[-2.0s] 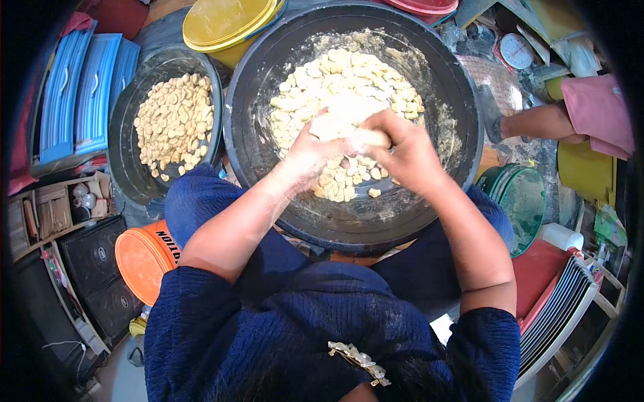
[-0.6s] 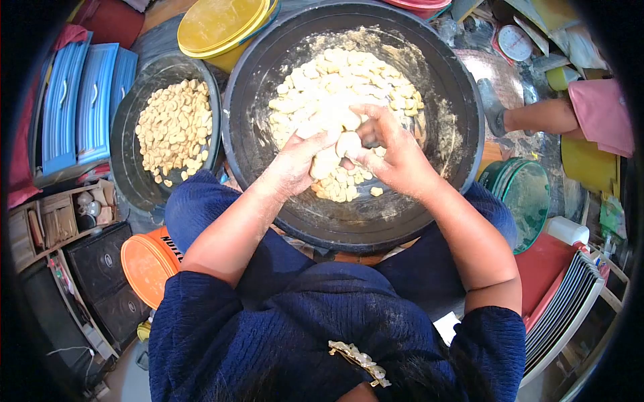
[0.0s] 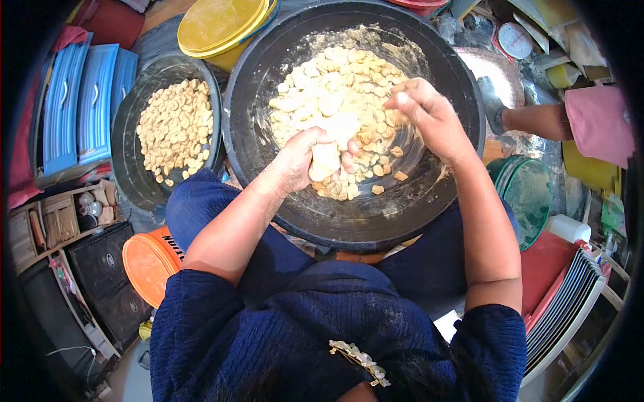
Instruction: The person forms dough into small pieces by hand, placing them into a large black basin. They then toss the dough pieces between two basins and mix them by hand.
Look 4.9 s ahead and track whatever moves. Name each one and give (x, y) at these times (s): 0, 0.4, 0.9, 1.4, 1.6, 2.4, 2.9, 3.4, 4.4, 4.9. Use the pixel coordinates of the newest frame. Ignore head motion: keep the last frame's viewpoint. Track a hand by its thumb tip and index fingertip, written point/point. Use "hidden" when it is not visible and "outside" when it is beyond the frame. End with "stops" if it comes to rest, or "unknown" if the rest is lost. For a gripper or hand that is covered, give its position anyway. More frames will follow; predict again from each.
lump of pale dough: (327, 154) (334, 163) (334, 173) (338, 179) (339, 170) (355, 134) (352, 124) hidden hidden hidden
left hand: (328, 128)/(354, 132) (341, 138)/(364, 159) (350, 150)/(376, 164) (361, 152)/(376, 157) (350, 133)/(369, 138) (349, 133)/(357, 131) (340, 133)/(346, 125) (295, 161)/(307, 148) (313, 104)/(314, 110) (292, 149)/(287, 152)
right hand: (392, 108)/(390, 90) (410, 97)/(399, 74) (392, 113)/(380, 89) (391, 128)/(377, 102) (357, 161)/(347, 139) (371, 128)/(366, 116) (381, 113)/(375, 107) (357, 148)/(350, 137) (345, 95)/(341, 87) (330, 168)/(352, 151)

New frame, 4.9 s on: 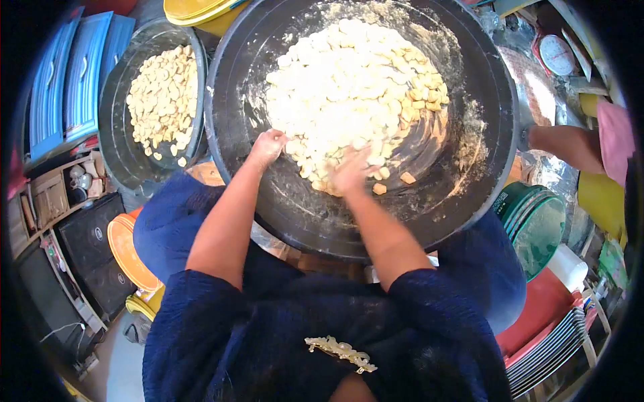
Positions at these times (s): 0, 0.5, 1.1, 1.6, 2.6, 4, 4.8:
left hand: (287, 134)/(282, 135) (370, 200)/(358, 193) (319, 133)/(311, 122) (301, 136)/(294, 136) (326, 148)/(338, 157) (297, 134)/(303, 140) (326, 156)/(315, 143)
right hand: (329, 162)/(357, 143) (384, 107)/(407, 95) (349, 134)/(368, 114) (378, 143)/(400, 127) (349, 146)/(345, 143) (331, 153)/(318, 161) (346, 191)/(345, 180)

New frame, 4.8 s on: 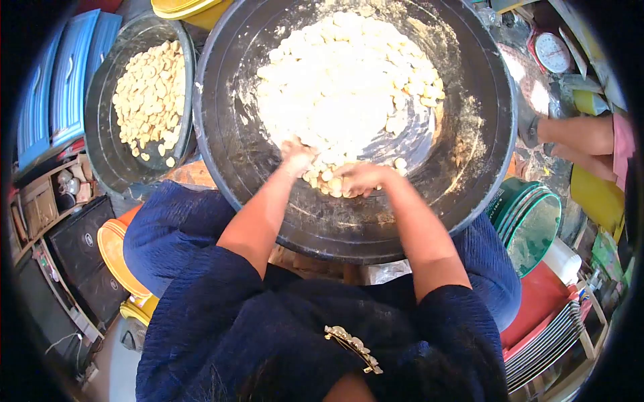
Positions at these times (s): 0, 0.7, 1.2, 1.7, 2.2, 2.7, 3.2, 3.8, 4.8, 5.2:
left hand: (319, 152)/(308, 139) (336, 194)/(339, 189) (326, 105)/(320, 81) (324, 93)/(305, 76) (324, 158)/(319, 158) (300, 149)/(284, 121) (342, 83)/(340, 71) (303, 119)/(305, 113) (312, 109)/(319, 99) (309, 120)/(315, 107)
right hand: (342, 189)/(340, 178) (365, 169)/(363, 163) (338, 113)/(341, 91) (412, 99)/(426, 93) (382, 144)/(386, 144) (324, 102)/(327, 78) (413, 63)/(437, 54) (316, 114)/(312, 99) (325, 134)/(327, 112) (326, 126)/(326, 117)

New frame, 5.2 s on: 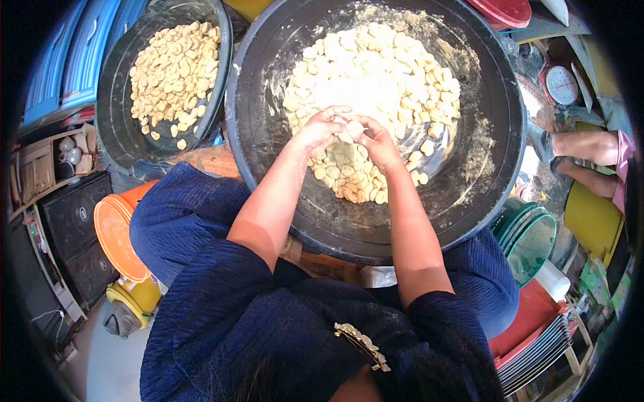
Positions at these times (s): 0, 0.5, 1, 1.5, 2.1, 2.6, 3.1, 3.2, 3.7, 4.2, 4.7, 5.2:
handful of dough pieces: hidden hidden hidden hidden hidden (340, 186) (340, 190) (340, 186) (341, 190) (349, 190) (207, 89) hidden
left hand: (340, 120)/(346, 109) (337, 137)/(341, 136) (333, 132)/(318, 127) (308, 116)/(316, 122) (319, 131)/(320, 136) (332, 147)/(335, 151) (337, 149)/(335, 157) (336, 154)/(337, 160) (342, 168)/(339, 173) (337, 207)/(343, 177) (175, 77)/(186, 57) (249, 67)/(245, 57)
right hand: (358, 128)/(357, 120) (359, 142)/(360, 132) (338, 161)/(345, 154) (346, 130)/(338, 137) (374, 160)/(381, 167) (355, 163)/(348, 168) (366, 165)/(362, 173) (354, 174)/(353, 174) (351, 173)/(347, 174) (343, 195)/(342, 178) (212, 54)/(199, 66) (359, 106)/(373, 96)

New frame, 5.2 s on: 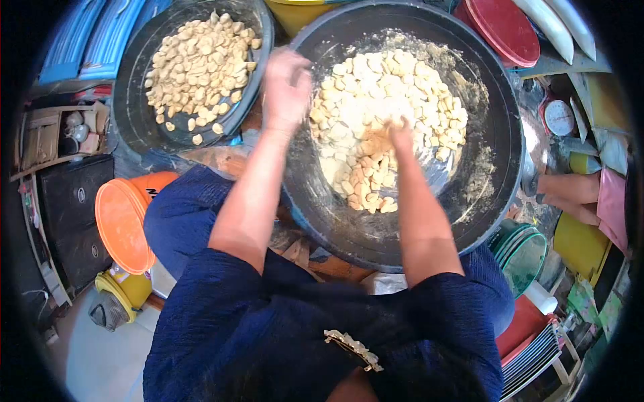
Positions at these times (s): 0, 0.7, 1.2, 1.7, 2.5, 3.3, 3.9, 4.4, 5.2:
pile of small dough pieces: (384, 121) (385, 115) (390, 120) (386, 123) (386, 120) (386, 123) (391, 121) (413, 153) (413, 153)
left hand: (302, 74)/(299, 64) (341, 145)/(343, 148) (368, 174)/(374, 173) (361, 181)/(362, 179) (343, 119)/(333, 109) (340, 117)/(330, 121) (348, 132)/(342, 127) (403, 162)/(406, 173) (429, 167)/(419, 157)
right hand: (378, 126)/(391, 117) (362, 158)/(361, 161) (409, 179)/(406, 175) (390, 172)/(395, 157) (368, 137)/(372, 128) (407, 152)/(430, 151) (375, 169)/(379, 155) (437, 181)/(444, 164) (438, 177)/(429, 167)

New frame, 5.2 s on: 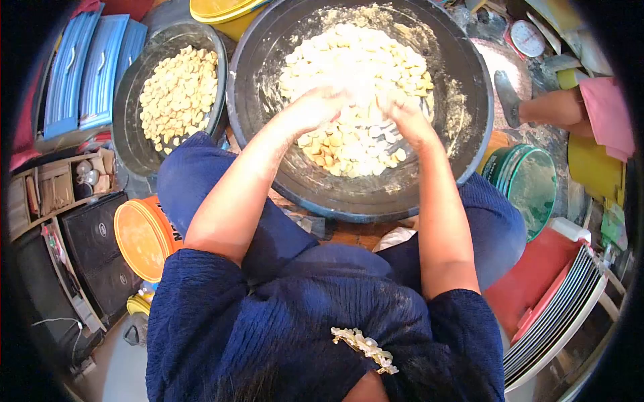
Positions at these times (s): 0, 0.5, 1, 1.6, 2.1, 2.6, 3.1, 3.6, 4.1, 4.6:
clump of stuck dough pieces: hidden hidden (339, 147) (354, 133) (364, 137) (357, 145) (357, 153) (372, 126) (358, 131) (353, 148)
left hand: (352, 93)/(351, 92) (303, 115)/(292, 115) (327, 115)/(341, 123) (373, 98)/(387, 86) (376, 111)/(387, 105) (361, 98)/(380, 111) (361, 90)/(390, 106) (380, 101)/(391, 100) (365, 102)/(378, 102) (354, 98)/(377, 114)
right hand: (375, 103)/(370, 100) (375, 119)/(372, 136) (342, 129)/(334, 126) (408, 135)/(406, 107) (405, 102)/(398, 76) (381, 113)/(385, 97) (379, 132)/(373, 113) (406, 93)/(407, 80) (395, 120)/(384, 104) (378, 132)/(375, 112)

